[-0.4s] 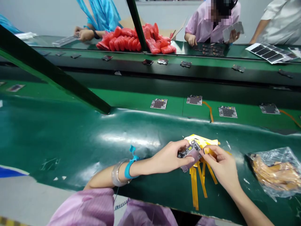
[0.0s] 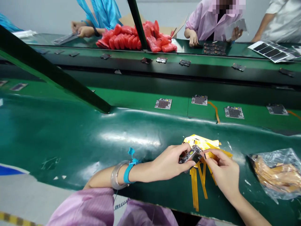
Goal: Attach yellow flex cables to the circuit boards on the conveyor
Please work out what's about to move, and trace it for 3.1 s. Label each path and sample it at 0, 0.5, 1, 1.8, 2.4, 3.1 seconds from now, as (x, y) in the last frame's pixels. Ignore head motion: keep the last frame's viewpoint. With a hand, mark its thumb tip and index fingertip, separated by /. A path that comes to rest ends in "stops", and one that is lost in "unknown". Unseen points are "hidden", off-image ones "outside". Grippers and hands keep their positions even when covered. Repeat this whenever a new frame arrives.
grey circuit board: (190, 157) (185, 152) (185, 159) (184, 160) (183, 157) (141, 92)
yellow flex cable: (219, 151) (218, 152) (219, 164) (219, 165) (216, 157) (170, 104)
left hand: (194, 163)/(192, 160) (195, 152)/(188, 149) (194, 159)/(187, 157) (193, 161)/(185, 158) (195, 150)/(183, 155) (131, 105)/(132, 95)
right hand: (205, 155)/(203, 154) (206, 158)/(206, 158) (199, 161)/(199, 166) (197, 164)/(195, 169) (201, 154)/(196, 155) (167, 92)/(168, 95)

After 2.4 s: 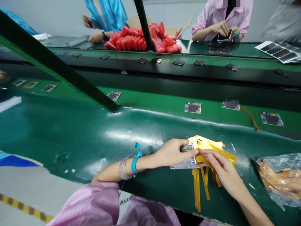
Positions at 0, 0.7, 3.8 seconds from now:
grey circuit board: (186, 158) (146, 92) (197, 100)
yellow flex cable: (219, 159) (174, 105) (215, 109)
left hand: (198, 151)/(186, 155) (138, 105)/(139, 96) (188, 144)/(187, 145)
right hand: (204, 155)/(198, 156) (171, 92)/(172, 96) (245, 146)/(249, 148)

